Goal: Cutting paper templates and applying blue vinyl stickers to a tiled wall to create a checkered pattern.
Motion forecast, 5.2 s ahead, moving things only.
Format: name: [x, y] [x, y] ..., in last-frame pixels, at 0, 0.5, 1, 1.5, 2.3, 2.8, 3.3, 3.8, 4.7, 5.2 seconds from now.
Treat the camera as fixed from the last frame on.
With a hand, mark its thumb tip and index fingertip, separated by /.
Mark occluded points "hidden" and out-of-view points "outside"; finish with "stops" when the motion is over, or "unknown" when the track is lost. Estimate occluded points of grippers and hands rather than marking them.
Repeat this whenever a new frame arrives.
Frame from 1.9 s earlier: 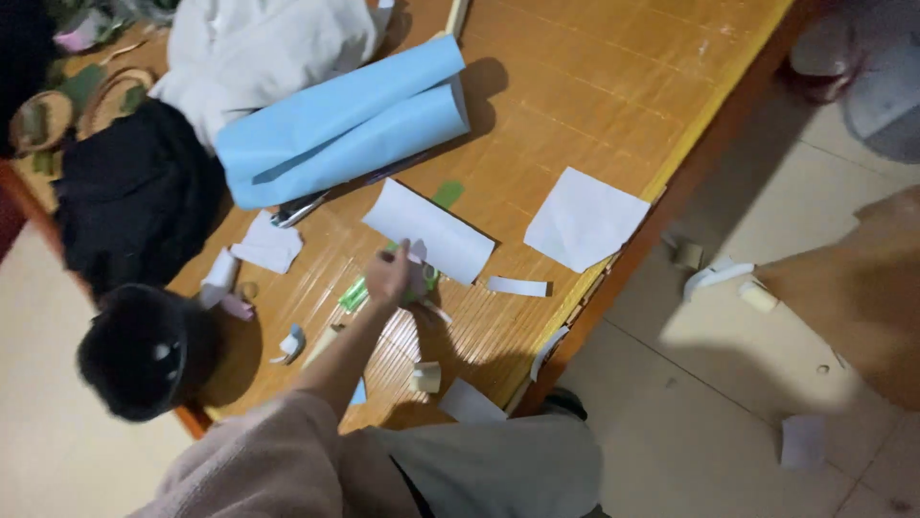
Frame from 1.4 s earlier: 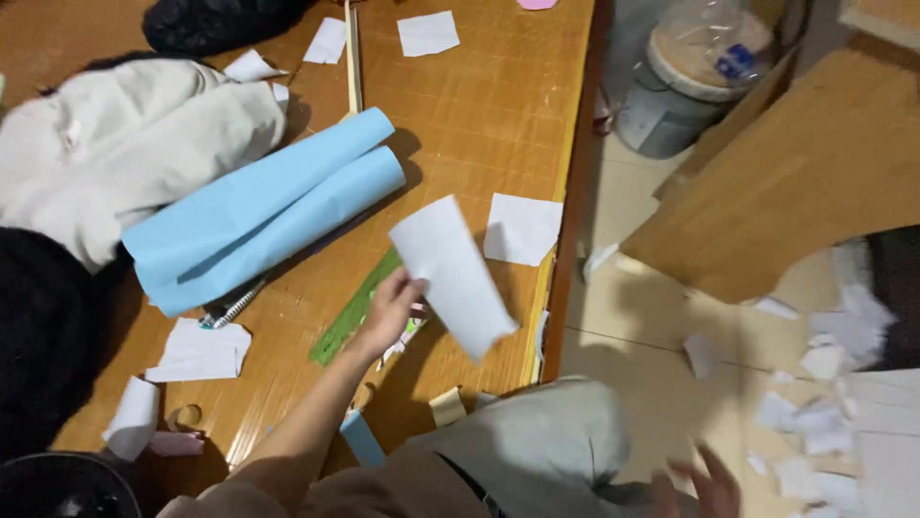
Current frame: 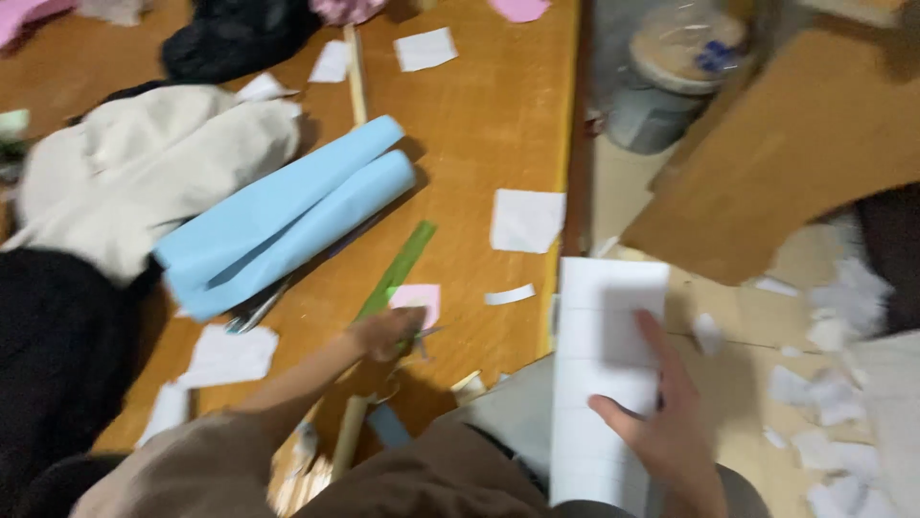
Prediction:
green-handled scissors: [414, 340] [384, 323] [392, 347] [393, 341] [458, 360] [457, 365] [459, 369] [463, 374] [465, 380] [463, 382]
white-backed blue vinyl sheet: [609, 381] [602, 343] [583, 368] [576, 362] [554, 375] [555, 376] [556, 382] [564, 384] stops
left hand: [401, 341]/[427, 316] [379, 331]/[368, 321] [384, 360]/[357, 364] [398, 348]/[392, 368] [439, 385]/[411, 380] [438, 385]/[405, 385] [433, 389]/[392, 385] [454, 395]/[397, 395] [438, 395]/[395, 394] [430, 396]/[393, 405]
right hand: [597, 402]/[642, 319] [579, 359]/[651, 286] [566, 384]/[615, 305] [559, 380]/[598, 299] [539, 392]/[577, 308] [542, 397]/[580, 310] [545, 404]/[581, 312] [551, 407]/[590, 312] [556, 415]/[591, 317] [557, 417]/[590, 317]

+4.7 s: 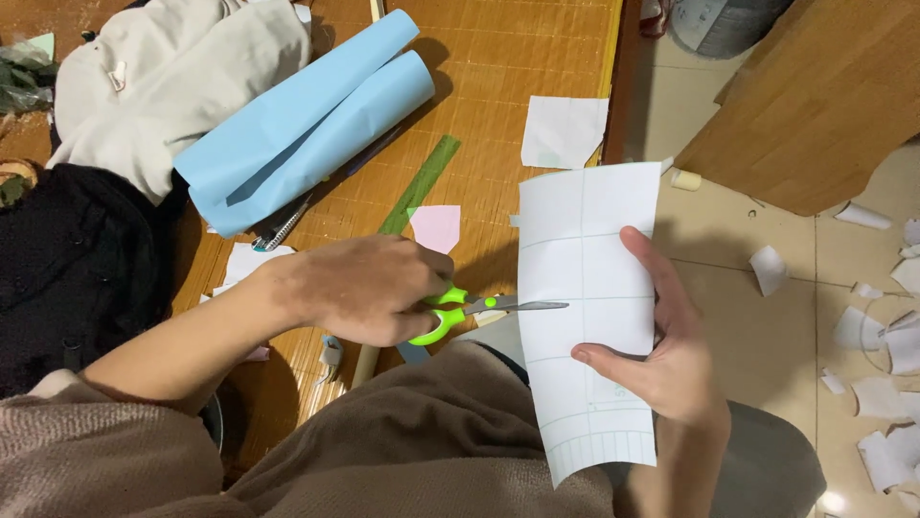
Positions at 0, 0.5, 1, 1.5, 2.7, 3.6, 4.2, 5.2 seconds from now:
green-handled scissors: [476, 307] [474, 309] [485, 312] [482, 314] [474, 321] [465, 325] [462, 329] [474, 274]
white-backed blue vinyl sheet: [588, 317] [587, 318] [568, 320] [565, 322] [547, 322] [536, 321] [530, 324] [533, 345]
left hand: [443, 320]/[396, 318] [436, 321]/[394, 329] [462, 321]/[421, 325] [457, 324]/[419, 319] [452, 326]/[422, 319] [462, 325]/[404, 319] [463, 324]/[412, 320] [464, 294]/[454, 325]
right hand: [577, 348]/[627, 239] [578, 350]/[627, 239] [562, 353]/[606, 241] [563, 353]/[602, 242] [558, 335]/[585, 249] [551, 334]/[577, 248] [544, 332]/[563, 246] [535, 292]/[570, 214]

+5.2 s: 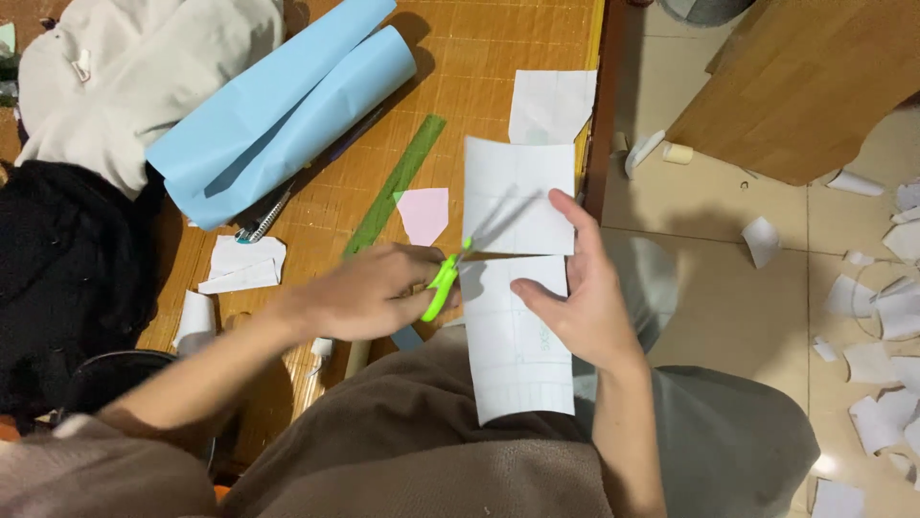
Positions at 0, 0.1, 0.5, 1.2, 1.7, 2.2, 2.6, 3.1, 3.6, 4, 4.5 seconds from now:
green-handled scissors: [456, 263] [458, 255] [451, 235] [429, 187] [448, 261] [499, 302] [494, 307] stops
white-backed blue vinyl sheet: [519, 334] [514, 328] [496, 284] [511, 199] [546, 203] [546, 199] [544, 200] [540, 203] [531, 210] [522, 213] [518, 220]
white gridded square of vinyl: [519, 197] [524, 191] [520, 175] stops
left hand: [446, 285]/[438, 317] [444, 287]/[448, 316] [439, 272]/[434, 288] [445, 226]/[459, 240] [451, 304]/[454, 315] [478, 335]/[469, 342] [470, 340]/[461, 349] [468, 347]/[447, 360] [467, 346]/[442, 363] [473, 340]/[453, 362] [470, 345]/[450, 364]
right hand: [520, 279]/[553, 197] [517, 279]/[567, 192] [538, 249]/[559, 197] [560, 247]/[574, 229] [550, 259]/[601, 206] [550, 276]/[605, 230] [547, 280]/[609, 227] [546, 285]/[604, 252] [543, 289]/[594, 258] [536, 295]/[584, 257] [565, 269]/[597, 243]

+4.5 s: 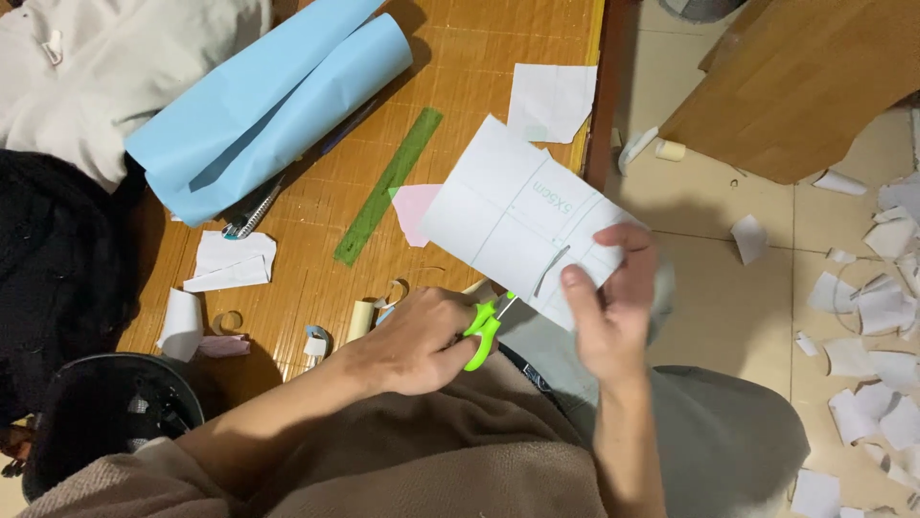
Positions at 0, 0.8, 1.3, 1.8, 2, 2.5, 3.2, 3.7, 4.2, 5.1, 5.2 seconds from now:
green-handled scissors: [499, 311] [502, 310] [503, 302] [506, 307] [509, 308] [510, 309] [504, 318] [516, 291] [518, 297] [521, 288] [521, 288]
white-backed blue vinyl sheet: [526, 217] [520, 216] [522, 212] [524, 219] [521, 221] [517, 221] [494, 231] [518, 239] [518, 243] stops
left hand: [475, 345]/[454, 364] [483, 335]/[467, 356] [482, 326]/[466, 347] [492, 328]/[471, 349] [489, 334]/[470, 353] [496, 329]/[479, 353] [499, 326]/[500, 340] [502, 321]/[482, 339] [506, 326]/[505, 351] [512, 310]/[498, 346] [506, 324]/[486, 355]
right hand: [573, 268]/[606, 242] [576, 261]/[622, 209] [570, 265]/[620, 210] [572, 266]/[627, 208] [571, 265]/[628, 202] [564, 265]/[621, 198] [553, 273]/[607, 206] [553, 270]/[604, 205] stops

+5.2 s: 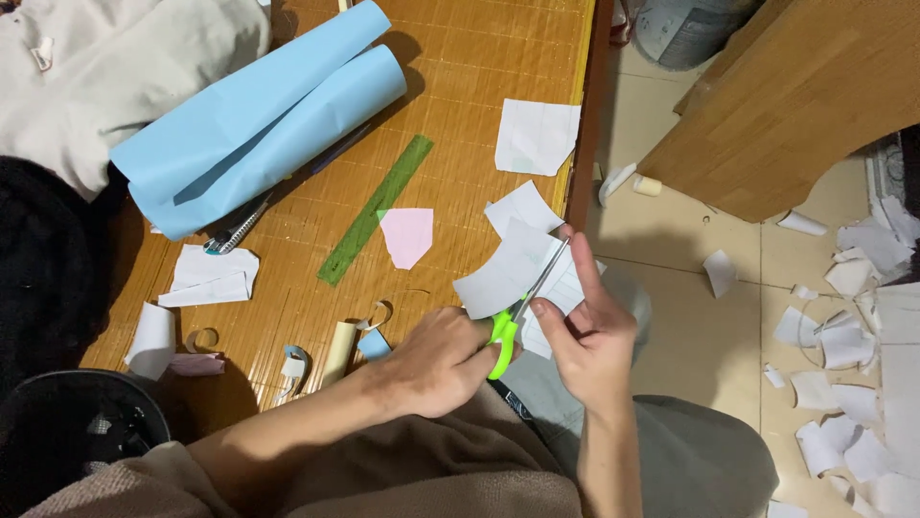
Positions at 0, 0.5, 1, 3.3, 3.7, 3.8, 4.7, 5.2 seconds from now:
green-handled scissors: [513, 317] [423, 258] [354, 274] hidden hidden hidden hidden hidden
white-backed blue vinyl sheet: [507, 275] [465, 271] [454, 261] hidden hidden hidden hidden hidden
narrow white vinyl offcut: [555, 308] [559, 277] [527, 252] hidden hidden hidden hidden hidden
left hand: [498, 352]/[477, 382] [420, 286]/[407, 294] [351, 305]/[327, 285] unknown
right hand: [541, 303]/[587, 242] [563, 274]/[584, 242] [459, 273]/[502, 267] unknown

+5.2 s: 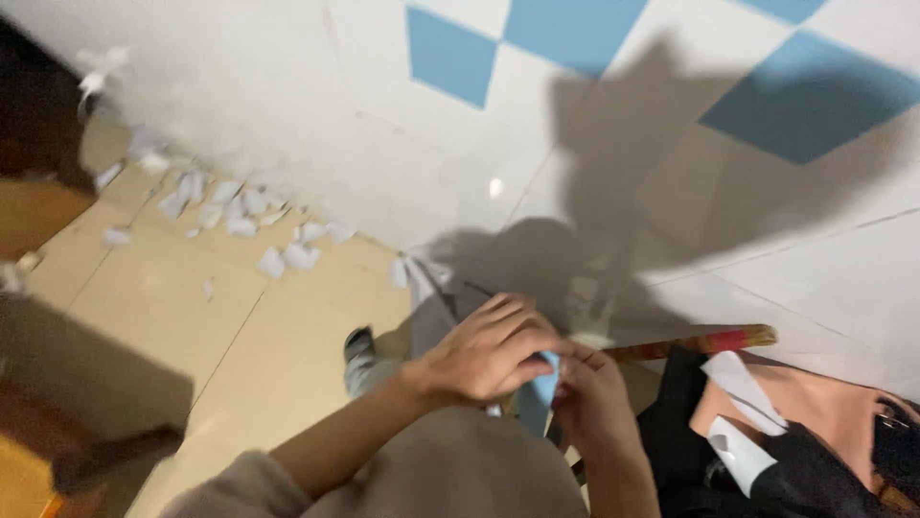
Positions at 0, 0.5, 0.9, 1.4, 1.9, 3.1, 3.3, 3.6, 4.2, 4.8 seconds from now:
white-backed blue vinyl sheet: [538, 391] [542, 400] [513, 398] [509, 412] [514, 424] [532, 425] [537, 422] [541, 424] [556, 429] [568, 401]
white sticker backing paper: hidden hidden hidden hidden hidden hidden hidden hidden [554, 370] [573, 374]
left hand: [554, 367]/[563, 345] [555, 375]/[559, 356] [539, 352]/[539, 342] [539, 367]/[546, 369] [545, 393]/[551, 387] [543, 398]/[546, 395] [546, 396]/[550, 394] [549, 395]/[552, 394] [557, 388]/[553, 388] [543, 418]/[551, 422]
right hand: [561, 361]/[546, 348] [560, 369]/[571, 394] [556, 364]/[545, 358] [547, 375]/[545, 399] [548, 397]/[542, 413] [549, 403]/[545, 424] [549, 402]/[548, 422] [548, 405]/[549, 423] [560, 394]/[556, 417] [600, 356]/[598, 356]

